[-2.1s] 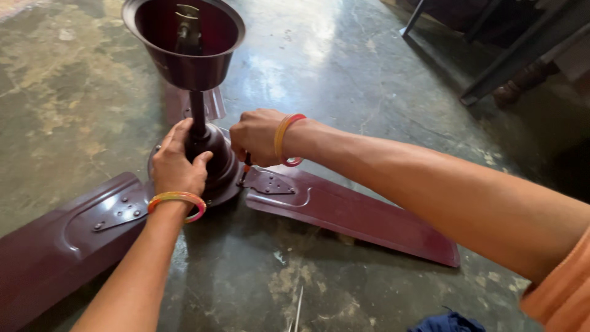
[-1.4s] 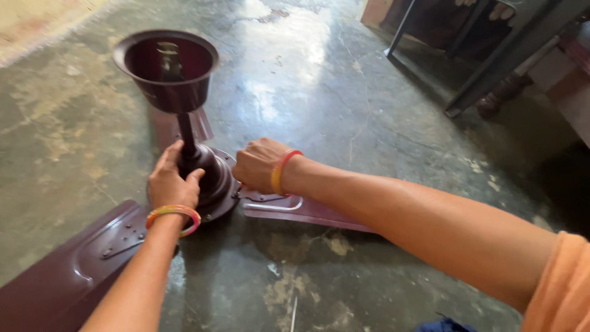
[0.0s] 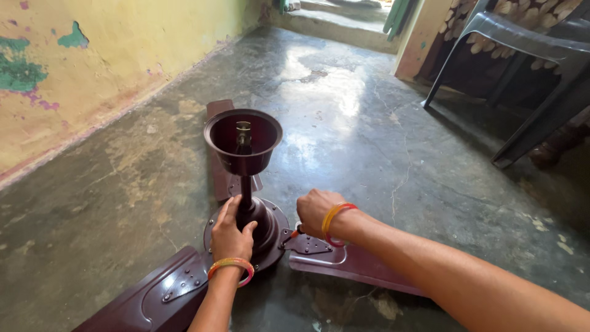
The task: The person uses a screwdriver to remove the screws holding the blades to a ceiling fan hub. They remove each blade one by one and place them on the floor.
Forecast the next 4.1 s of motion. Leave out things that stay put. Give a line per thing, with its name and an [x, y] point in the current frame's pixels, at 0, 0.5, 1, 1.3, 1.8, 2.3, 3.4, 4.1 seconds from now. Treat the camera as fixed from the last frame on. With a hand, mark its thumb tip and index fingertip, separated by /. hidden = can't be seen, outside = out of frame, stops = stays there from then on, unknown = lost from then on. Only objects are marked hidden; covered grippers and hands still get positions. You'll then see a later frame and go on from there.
black and orange screwdriver: [297, 232] [292, 234] [292, 229] [292, 226] [299, 232] [300, 235] [291, 237] [287, 245]
right hand: [304, 227]/[312, 222] [295, 231]/[304, 219] [295, 237]/[298, 235] [297, 218]/[307, 217] [304, 217]/[311, 222] [305, 219]/[313, 225] [292, 224]/[301, 222] [295, 239]/[301, 236]

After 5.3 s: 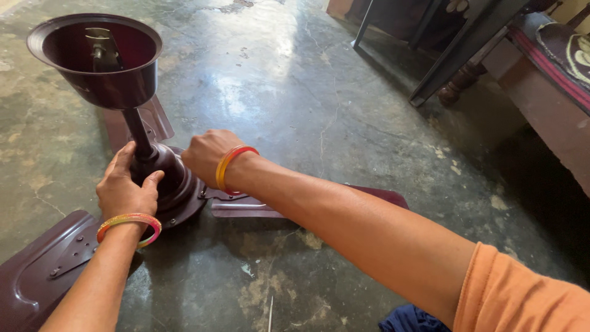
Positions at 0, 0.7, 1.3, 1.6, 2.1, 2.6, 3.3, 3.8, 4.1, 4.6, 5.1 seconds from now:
right hand: [202, 168]/[204, 169] [190, 177]/[195, 179] [206, 182]/[208, 171] [203, 180]/[207, 165] [200, 167]/[204, 168] [199, 164]/[201, 166] [205, 174]/[206, 167] [205, 173]/[203, 168] [194, 175]/[194, 174] [205, 186]/[214, 167] [204, 181]/[212, 170]

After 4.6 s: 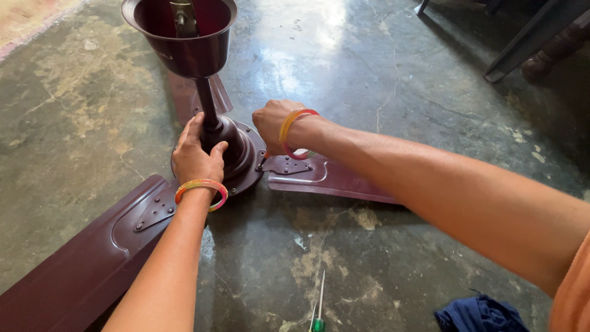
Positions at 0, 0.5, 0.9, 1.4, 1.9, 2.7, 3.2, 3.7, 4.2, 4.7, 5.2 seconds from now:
right hand: [270, 156]/[278, 137] [269, 150]/[277, 141] [257, 150]/[268, 154] [274, 148]/[284, 136] [267, 146]/[280, 139] [264, 149]/[281, 140] [250, 147]/[257, 149] [271, 148]/[278, 133] [273, 148]/[278, 143] [265, 141]/[280, 135] [262, 136]/[261, 135]

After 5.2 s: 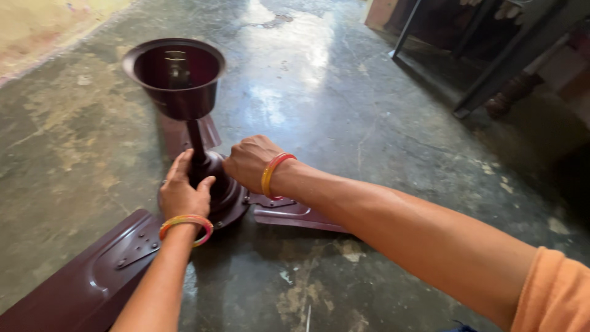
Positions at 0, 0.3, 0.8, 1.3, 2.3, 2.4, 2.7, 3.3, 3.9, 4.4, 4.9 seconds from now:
right hand: [244, 170]/[244, 170] [249, 175]/[254, 166] [249, 176]/[253, 170] [256, 174]/[253, 171] [247, 174]/[253, 167] [242, 168]/[248, 168] [242, 176]/[255, 169] [248, 164]/[243, 163] [254, 164]/[254, 163] [237, 163]/[237, 166] [252, 161]/[252, 161]

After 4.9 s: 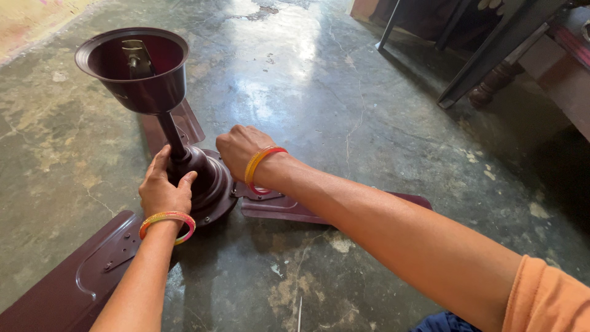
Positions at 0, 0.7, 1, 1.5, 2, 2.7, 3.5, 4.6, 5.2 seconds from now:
black and orange screwdriver: [235, 183] [236, 182] [235, 182] [235, 183] [234, 183] [257, 204] [288, 286] stops
left hand: [193, 177]/[167, 148] [193, 176]/[166, 147] [193, 176]/[167, 147] [192, 175]/[166, 147] [191, 178]/[164, 149] [189, 179]/[163, 152] [157, 180]/[182, 184] [154, 181]/[187, 183] [156, 180]/[189, 182]
right hand: [236, 158]/[237, 159] [239, 166]/[242, 159] [229, 159]/[230, 157] [239, 175]/[245, 167] [231, 175]/[251, 173] [276, 201]/[267, 195] [230, 188]/[233, 179] [232, 182]/[227, 181] [230, 187]/[227, 180]

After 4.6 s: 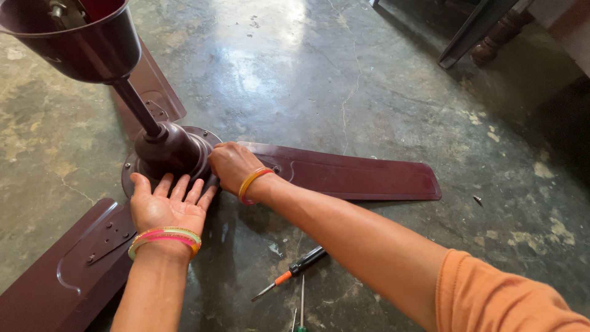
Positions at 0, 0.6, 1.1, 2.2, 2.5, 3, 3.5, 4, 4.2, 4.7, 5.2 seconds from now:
maroon fan blade: [336, 175] [336, 175] [336, 175] [336, 175] [336, 175] [336, 175] [336, 175] [335, 184] [339, 185] [380, 166] [389, 117]
left hand: [130, 174]/[171, 172] [132, 173]/[173, 171] [148, 171]/[190, 167] [419, 176]/[439, 185] [455, 179]/[468, 193] [445, 182]/[456, 196] [345, 188]/[359, 191] [263, 204]/[254, 199] [269, 197]/[256, 192] [316, 172]/[303, 165] [335, 128]/[329, 129]
right hand: [222, 169]/[216, 168] [220, 174]/[216, 166] [228, 160]/[222, 157] [506, 203]/[504, 200] [494, 200]/[492, 198] [485, 197]/[483, 196] [403, 159]/[403, 154] [305, 164]/[308, 154] [310, 161]/[316, 154] [385, 137]/[381, 120] [484, 143]/[465, 150]

